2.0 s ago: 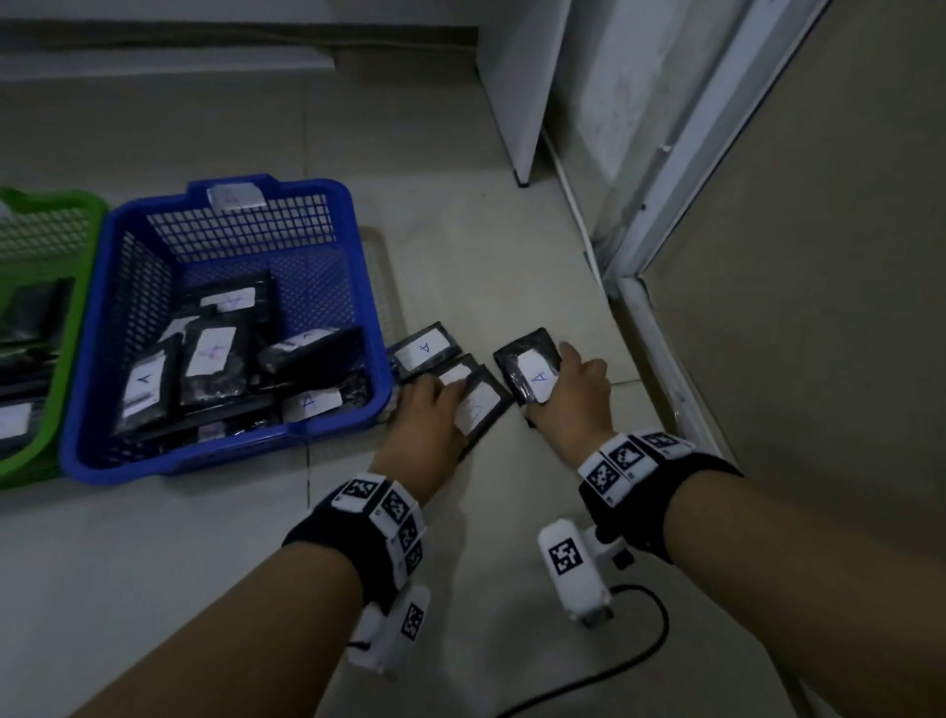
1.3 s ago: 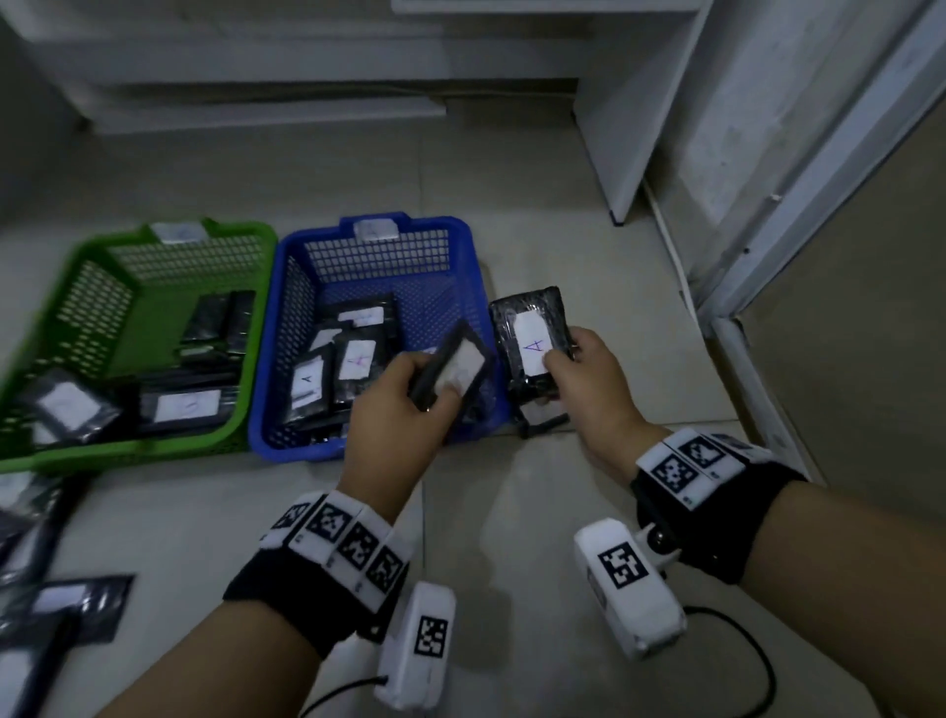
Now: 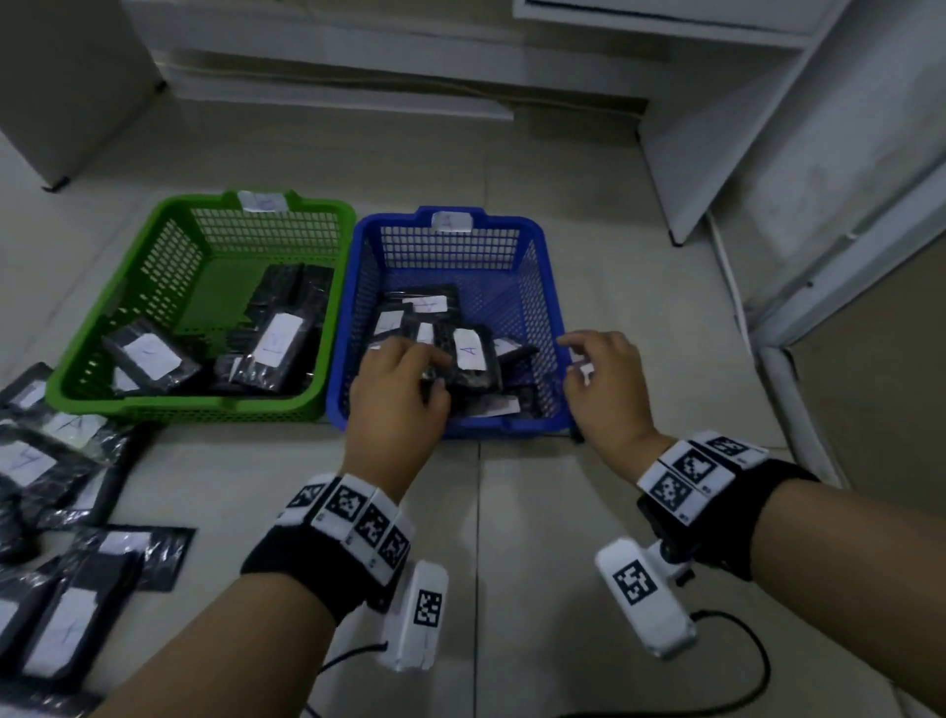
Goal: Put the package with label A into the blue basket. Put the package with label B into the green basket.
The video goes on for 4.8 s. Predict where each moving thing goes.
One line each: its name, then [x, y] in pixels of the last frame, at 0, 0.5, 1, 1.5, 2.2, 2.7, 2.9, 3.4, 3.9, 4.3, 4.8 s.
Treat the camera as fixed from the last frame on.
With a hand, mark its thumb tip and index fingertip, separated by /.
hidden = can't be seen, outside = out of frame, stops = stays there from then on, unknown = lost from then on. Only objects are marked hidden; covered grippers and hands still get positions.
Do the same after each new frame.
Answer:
black package labeled A: [600, 379] [600, 379] [611, 382] [606, 320] [402, 366] [379, 367] stops
black package labeled B: hidden [604, 425] [662, 418] [653, 355] [452, 319] [231, 335] [229, 356] [219, 360] stops
black package labeled A: [140, 551] [140, 551] [140, 551] [140, 551] [140, 551] [140, 551] [140, 551] [149, 538] [125, 495] [127, 401] [257, 347]
black package labeled B: hidden hidden hidden hidden hidden hidden hidden [22, 574] outside [14, 475] [148, 360]
left hand: [446, 389]/[454, 369] [598, 406]/[607, 397] [594, 380]/[588, 350] [620, 327]/[592, 319] [386, 392]/[370, 363] [104, 432]/[142, 391] [88, 463]/[127, 400] [22, 624]/[24, 543] outside outside/[24, 434] [118, 372]/[107, 337]
right hand: [587, 376]/[572, 345] [604, 438]/[627, 398] [672, 428]/[675, 428] [657, 371]/[660, 366] [464, 339]/[452, 335] [248, 348]/[260, 332] [237, 367]/[259, 348] [154, 556]/[145, 514] [133, 503]/[131, 493] [129, 422]/[120, 419] [264, 361]/[276, 333]

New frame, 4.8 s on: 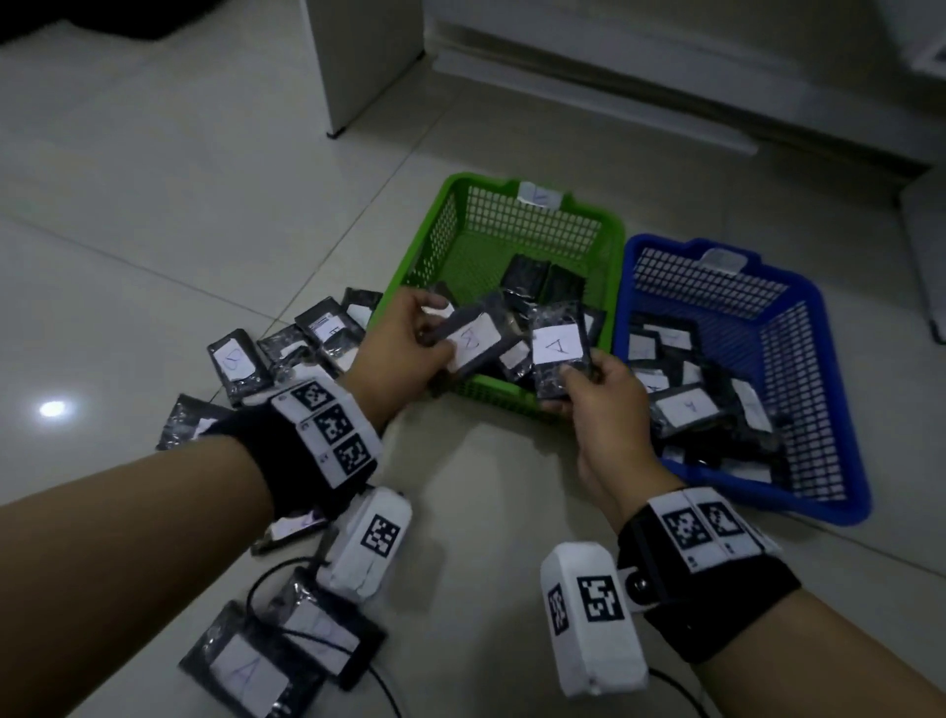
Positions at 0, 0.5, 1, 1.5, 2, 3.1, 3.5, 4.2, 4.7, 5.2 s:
black package labeled A: [557, 349] [666, 362] [649, 367] [649, 367] [649, 367] hidden hidden hidden hidden hidden
black package labeled B: [476, 338] [531, 347] [524, 339] stops
black package labeled A: [353, 546] [353, 546] [353, 546] [360, 541] [507, 377] [638, 379] stops
black package labeled B: [293, 526] [293, 526] [293, 526] [311, 508] [428, 354] [537, 313] stops
black package labeled A: [248, 669] [248, 669] [248, 669] [248, 669] [248, 669] [248, 669] [248, 675] [437, 386] [645, 367] [681, 368]
black package labeled B: [325, 634] [325, 634] [325, 634] [325, 634] [325, 634] [325, 634] [314, 619] [509, 314] [499, 310] [491, 307]
left hand: [454, 343]/[451, 308] [506, 347]/[520, 337] [355, 436]/[376, 430] [288, 543]/[298, 489] [420, 375]/[409, 328] [285, 610]/[297, 551] [246, 695]/[254, 613] [407, 381]/[403, 345] [607, 335]/[595, 316] [635, 353]/[658, 324]
right hand: [572, 367]/[585, 343] [670, 385]/[674, 366] [480, 464]/[459, 447] [364, 529]/[381, 490] [547, 369]/[567, 335] [358, 568]/[354, 546] [311, 616]/[331, 588] [525, 326]/[532, 301] [700, 391]/[689, 369] [712, 371]/[710, 352]

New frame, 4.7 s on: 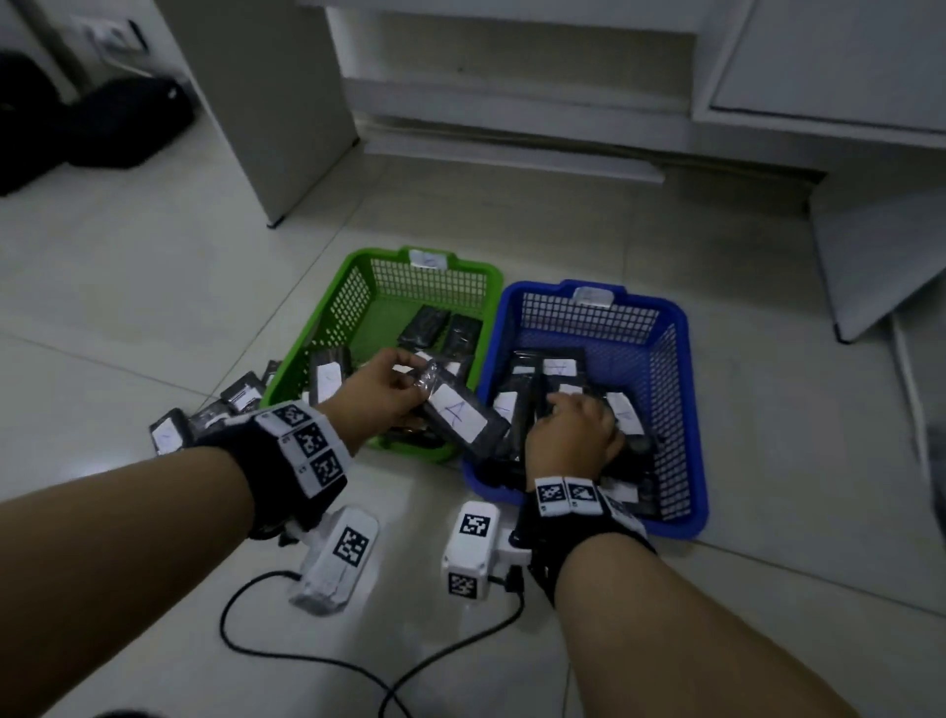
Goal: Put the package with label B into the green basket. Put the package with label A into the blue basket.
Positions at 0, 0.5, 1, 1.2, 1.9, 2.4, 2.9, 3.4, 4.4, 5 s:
black package labeled A: [460, 412] [525, 405] stops
black package labeled A: [230, 453] [230, 453] [230, 453] [230, 453] [241, 468] [213, 426] [419, 314] [524, 354] stops
black package labeled A: [272, 430] [272, 430] [272, 430] [272, 430] [274, 432] [257, 412] [473, 328] [576, 373] stops
black package labeled A: [180, 517] [180, 517] [180, 517] [180, 517] [180, 517] [180, 517] hidden hidden [187, 512] [171, 428]
black package labeled B: [262, 492] [262, 492] [262, 492] [262, 492] [262, 492] [262, 492] hidden hidden [251, 490] [232, 442]
left hand: [431, 387]/[424, 370] [484, 395]/[508, 366] [266, 387]/[276, 379] [210, 432]/[218, 418] [224, 471]/[212, 442] [197, 392]/[185, 385] [426, 326]/[417, 298] [519, 358]/[531, 341] [189, 519]/[197, 473] [164, 396]/[165, 405]
right hand: [548, 423]/[544, 402] [552, 404]/[564, 385] [345, 457]/[348, 419] [273, 481]/[261, 463] [276, 460]/[302, 441] [257, 431]/[269, 420] [479, 339]/[494, 326] [584, 392]/[581, 376] [273, 481]/[233, 445] [231, 453]/[232, 433]

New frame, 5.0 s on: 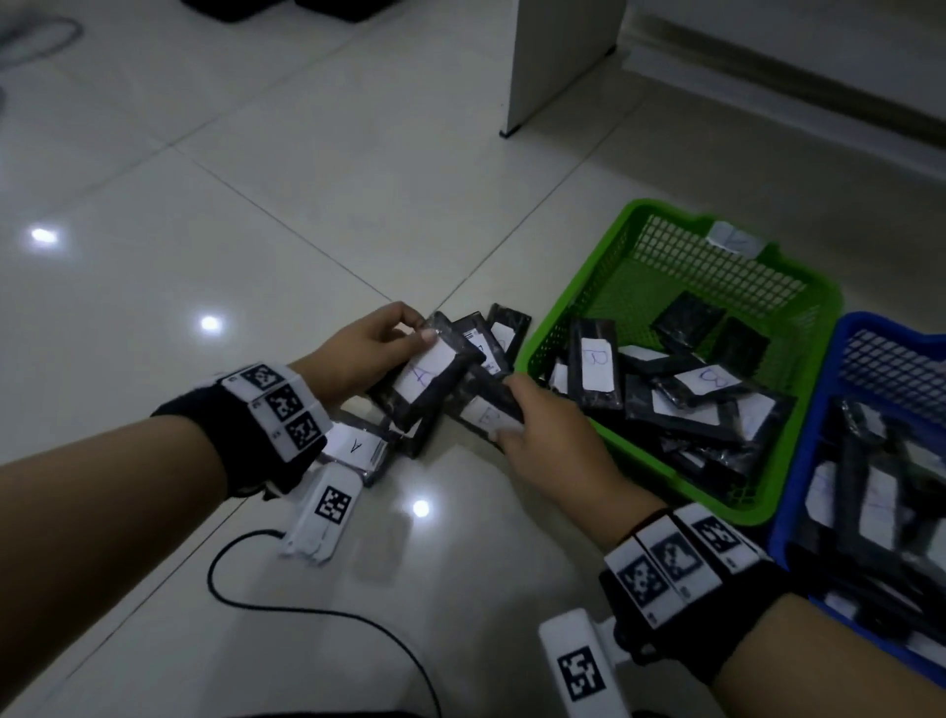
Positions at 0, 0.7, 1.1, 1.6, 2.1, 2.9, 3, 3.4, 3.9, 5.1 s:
black package labeled A: [427, 370] [650, 316] [868, 402] [891, 426] stops
black package labeled B: [488, 410] [671, 399] hidden hidden hidden hidden hidden hidden hidden hidden
black package labeled A: [355, 446] [355, 446] [355, 446] [355, 446] [355, 446] [352, 453] [356, 441] [371, 416] [469, 310] hidden
black package labeled A: [409, 429] [409, 429] [409, 429] [409, 429] [409, 429] [402, 418] [406, 409] [440, 430] [533, 408] [866, 487]
left hand: [437, 334]/[427, 341] [640, 321]/[645, 282] [863, 437]/[888, 384] [811, 416]/[833, 400] [429, 397]/[443, 388] [359, 455]/[349, 429] [362, 439]/[346, 426] [366, 399]/[359, 402] [462, 309]/[465, 287] [764, 414]/[789, 409]
right hand: [493, 427]/[498, 403] [714, 373]/[700, 358] [832, 510]/[866, 497] [797, 522]/[823, 483] [509, 469]/[485, 432] [412, 451]/[410, 431] [407, 455]/[398, 420] [441, 460]/[452, 408] [537, 411]/[544, 401] [865, 471]/[866, 441]

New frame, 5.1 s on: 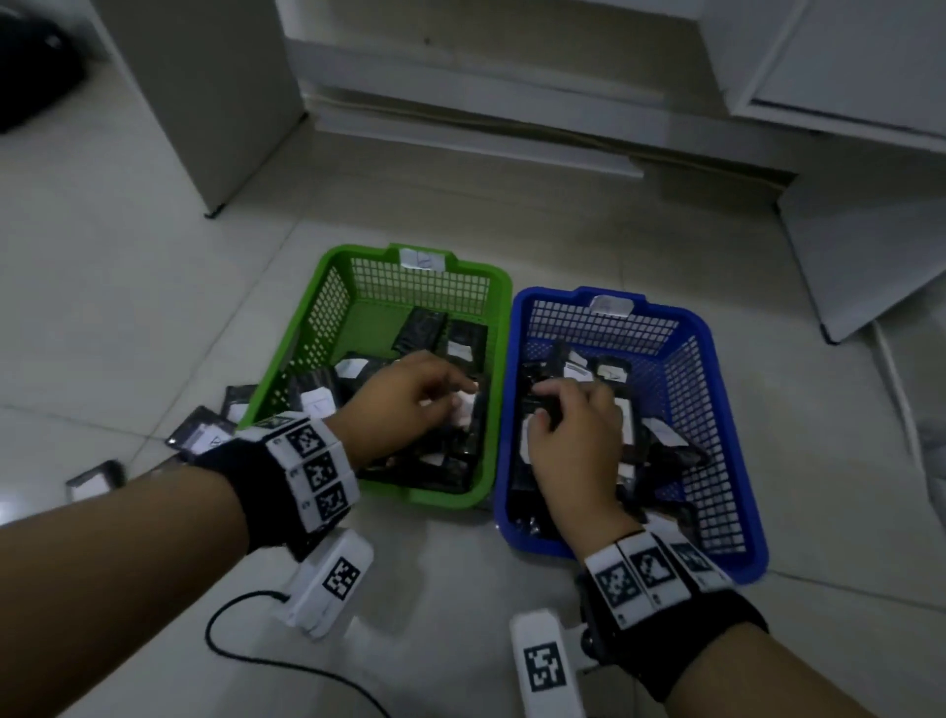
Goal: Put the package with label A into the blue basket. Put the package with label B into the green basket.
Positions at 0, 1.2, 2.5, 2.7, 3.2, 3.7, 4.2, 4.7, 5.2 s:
black package labeled B: [93, 483] [119, 494] [315, 382] [315, 382] [315, 382] [315, 382] hidden hidden hidden
black package with printed B label: [203, 434] [180, 453] [349, 363] [371, 351] [371, 351] [371, 351] [371, 351] [371, 351] hidden
black package labeled B: [131, 499] [131, 499] [131, 499] [131, 499] [82, 512] [51, 507] [110, 374] [356, 362] hidden
black package labeled B: [239, 404] [239, 404] [239, 404] [239, 404] [229, 417] [179, 488] [210, 382] [411, 385] hidden
left hand: [442, 404]/[458, 392] [133, 521]/[88, 514] [205, 405]/[216, 394] [176, 472]/[153, 435] [130, 514]/[108, 465] [88, 489]/[66, 473] [143, 355]/[146, 332] [363, 383]/[366, 358] [537, 331]/[539, 332]
right hand: [526, 418]/[520, 394] [203, 471]/[184, 427] [309, 395]/[291, 374] [208, 461]/[179, 437] [210, 483]/[199, 429] [191, 537]/[168, 471] [217, 425]/[239, 369] [452, 419]/[433, 393] [621, 347]/[605, 344]

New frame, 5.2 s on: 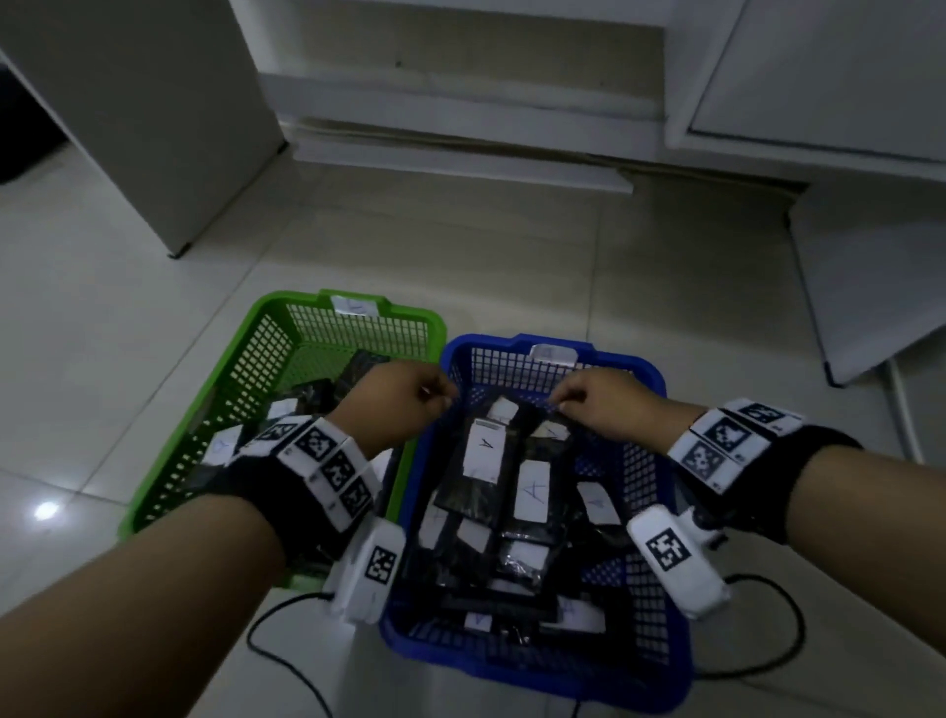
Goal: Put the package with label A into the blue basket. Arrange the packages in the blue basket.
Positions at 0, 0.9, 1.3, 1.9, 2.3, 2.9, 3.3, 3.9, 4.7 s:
black package labeled A: [503, 412] [517, 449] [502, 455] [530, 420] [592, 403] [605, 405] [585, 426] [572, 428] [576, 429]
left hand: [448, 399]/[455, 398] [508, 466]/[510, 436] [486, 467]/[497, 435] [515, 444]/[513, 407] [494, 416]/[507, 400] [504, 437]/[517, 423] [524, 457]/[526, 452] [517, 462]/[526, 455] [551, 470]/[564, 454]
right hand: [557, 408]/[545, 402] [544, 438]/[539, 408] [527, 419]/[538, 409] [536, 414]/[528, 397] [629, 397]/[636, 375] [641, 409]/[641, 393] [604, 420]/[600, 387] [573, 445]/[570, 429] [591, 440]/[590, 411]

